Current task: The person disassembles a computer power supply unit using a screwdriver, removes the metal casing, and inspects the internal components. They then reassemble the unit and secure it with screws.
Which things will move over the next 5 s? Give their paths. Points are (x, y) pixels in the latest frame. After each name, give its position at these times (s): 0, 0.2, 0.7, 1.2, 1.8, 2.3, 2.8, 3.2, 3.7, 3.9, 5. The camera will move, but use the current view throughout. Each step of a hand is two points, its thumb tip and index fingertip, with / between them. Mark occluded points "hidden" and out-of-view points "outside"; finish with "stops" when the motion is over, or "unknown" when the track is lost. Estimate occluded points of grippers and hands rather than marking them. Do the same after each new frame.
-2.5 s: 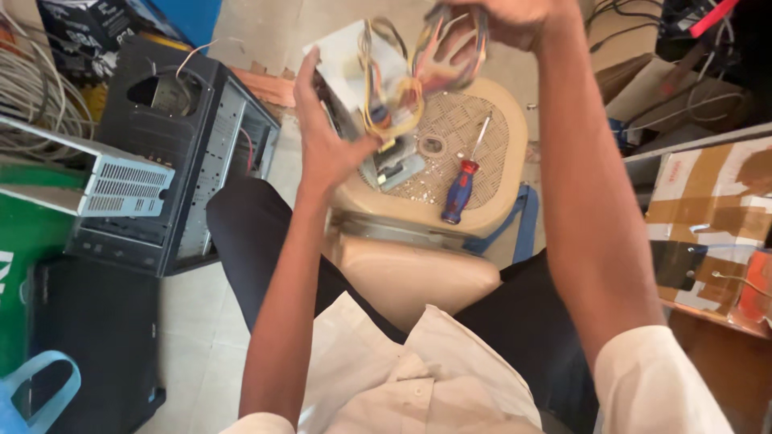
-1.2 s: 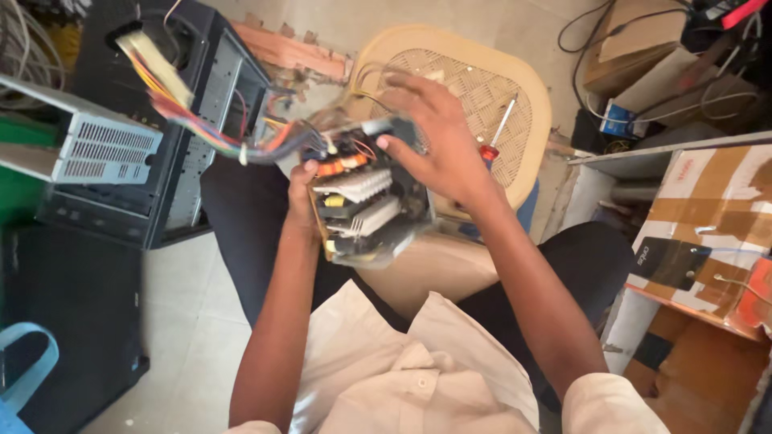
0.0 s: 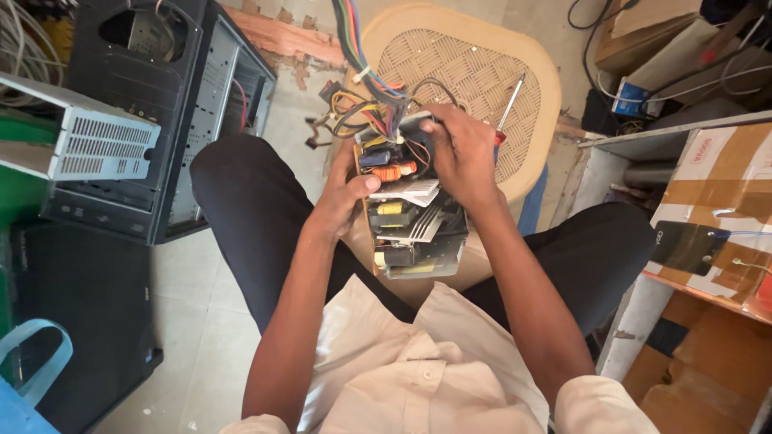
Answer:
open power supply unit with wires: (410, 199) (403, 202) (394, 205) (398, 194) (408, 181) (426, 177) (426, 180) (423, 183) (416, 180) (412, 175) (394, 208)
left hand: (375, 181)/(376, 129) (366, 169)/(381, 134) (359, 162)/(382, 133) (352, 150)/(392, 153) (393, 186)/(354, 140) (425, 227)/(381, 152) (412, 229)/(381, 157) (400, 230)/(378, 158) (388, 228)/(372, 162) (374, 213)/(368, 161) (358, 181)/(369, 116)
right hand: (426, 122)/(427, 112) (420, 134)/(423, 120) (419, 152)/(419, 132) (446, 208)/(457, 197) (498, 197)/(468, 220) (526, 193)/(486, 217) (524, 191)/(490, 212) (511, 187)/(488, 210) (467, 122)/(477, 91) (420, 100)/(421, 88) (405, 138)/(408, 130)

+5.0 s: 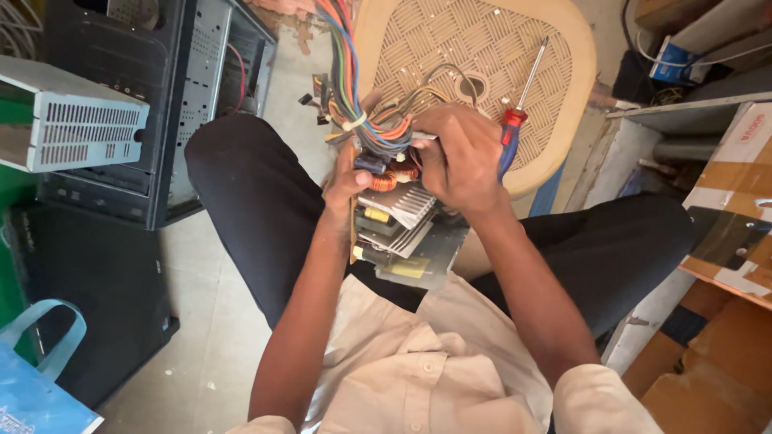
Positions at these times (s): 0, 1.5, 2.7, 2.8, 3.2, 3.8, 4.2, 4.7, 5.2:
open power supply unit with wires: (404, 209) (413, 214) (424, 218) stops
left hand: (365, 177)/(378, 98) (343, 148)/(402, 106) (344, 152)/(389, 106) (350, 153)/(409, 100) (349, 152)/(396, 102) (357, 158)/(420, 102) (360, 155)/(421, 104) (355, 147)/(387, 88) (347, 162)/(407, 101)
right hand: (419, 131)/(423, 124) (460, 235)/(487, 164) (479, 232)/(492, 162) (479, 231)/(489, 165) (476, 230)/(484, 173) (483, 234)/(485, 177) (485, 233)/(488, 175) (483, 230)/(492, 168) (484, 241)/(495, 170)

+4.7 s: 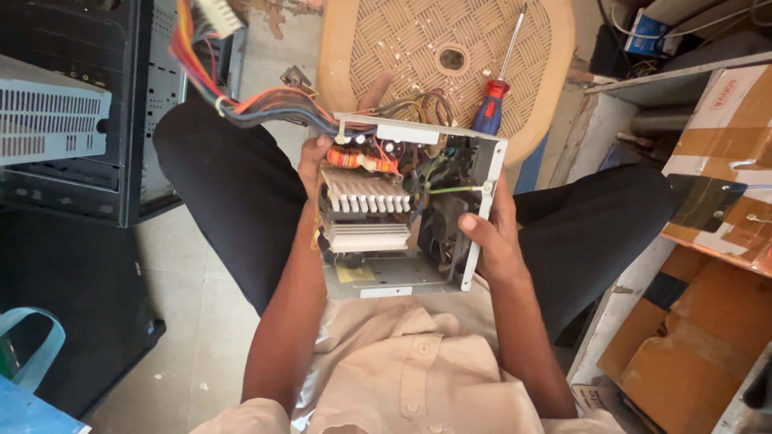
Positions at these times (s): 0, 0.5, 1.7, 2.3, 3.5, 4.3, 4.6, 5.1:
open power supply unit with wires: (408, 206) (409, 208) (410, 207) (401, 229) (436, 247) (440, 262) (435, 269) (428, 241)
left hand: (325, 137)/(357, 70) (317, 154)/(379, 83) (320, 148)/(363, 113) (356, 156)/(399, 126) (439, 175)/(415, 122) (443, 208)/(424, 128) (437, 220)/(420, 123) (416, 180)/(432, 141)
right hand: (466, 218)/(474, 151) (467, 230)/(478, 153) (468, 226)/(483, 153) (476, 233)/(457, 117) (515, 238)/(497, 172) (526, 254)/(514, 186) (526, 250)/(521, 172) (494, 215)/(457, 148)

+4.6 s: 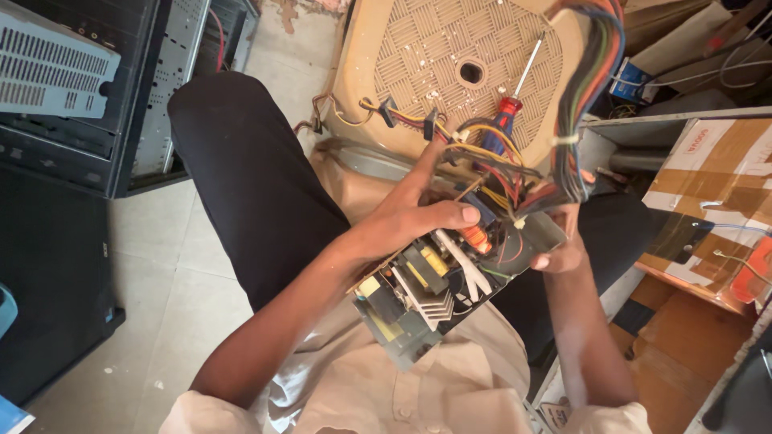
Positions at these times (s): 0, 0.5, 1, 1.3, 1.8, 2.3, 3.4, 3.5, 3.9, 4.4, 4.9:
open power supply unit with wires: (449, 268) (444, 241) (441, 252) (437, 262) (436, 228) (441, 202) (438, 229) (443, 239) (452, 243) (441, 254) (435, 253)
left hand: (468, 214)/(451, 127) (443, 179)/(454, 147) (422, 165)/(461, 195) (423, 189)/(449, 211) (363, 156)/(411, 153) (371, 122)/(405, 121) (402, 159)/(424, 154) (424, 176)/(447, 164) (458, 194)/(474, 175) (467, 220)/(474, 185) (454, 215)/(461, 190)
right hand: (535, 259)/(534, 185) (512, 219)/(479, 156) (496, 230)/(468, 174) (490, 244)/(465, 173) (551, 255)/(523, 158) (493, 233)/(483, 187) (543, 234)/(561, 130) (512, 234)/(494, 130) (526, 220)/(505, 140) (528, 218)/(507, 154) (499, 220)/(489, 174)

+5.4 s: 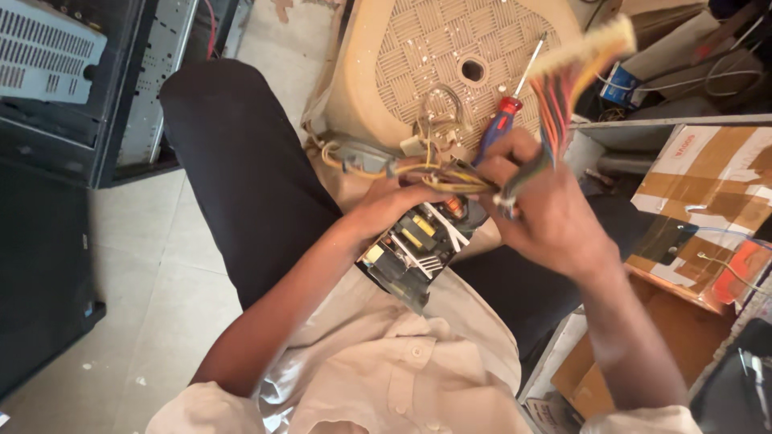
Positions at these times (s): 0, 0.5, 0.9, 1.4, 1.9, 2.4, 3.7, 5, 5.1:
open power supply unit with wires: (425, 241) (447, 208) (448, 193) (453, 199) (439, 268) (461, 261) (424, 226) (432, 107) (429, 99)
left hand: (442, 193)/(447, 173) (469, 228)/(456, 160) (464, 229)/(452, 153) (462, 215)/(441, 142) (442, 200)/(458, 187) (453, 183)/(484, 204) (389, 150)/(410, 157) (346, 103)/(347, 86) (358, 113)/(360, 87)
right hand: (483, 202)/(484, 182) (497, 246)/(499, 241) (495, 246)/(492, 241) (489, 243)/(540, 218) (521, 255)/(482, 165) (547, 228)/(504, 157) (572, 123)/(533, 103) (454, 159)/(459, 155) (449, 149)/(461, 155)

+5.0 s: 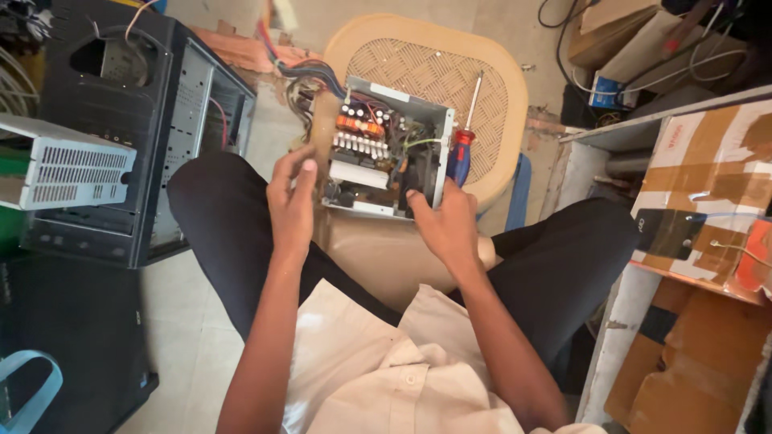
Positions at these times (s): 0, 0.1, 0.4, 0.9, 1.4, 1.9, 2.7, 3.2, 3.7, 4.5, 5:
red and blue screwdriver: (464, 136) (464, 136) (460, 139) (482, 157) (480, 185) (484, 176) (437, 138) (425, 130) (417, 127) (543, 159) (565, 242)
left hand: (312, 164)/(313, 150) (323, 170)/(322, 149) (330, 172)/(327, 148) (332, 179)/(329, 148) (325, 180)/(324, 148) (321, 175)/(322, 149) (324, 112)/(324, 92) (325, 115)/(332, 102) (323, 117)/(332, 105) stops
right hand: (414, 190)/(421, 186) (408, 183)/(423, 186) (455, 150)/(472, 154) (496, 177)/(484, 168) (475, 208)/(480, 199) (478, 201)/(490, 189) (454, 161)/(461, 137) (441, 148)/(447, 125) (434, 145)/(438, 124) (529, 184)/(540, 175) (559, 251)/(571, 237)

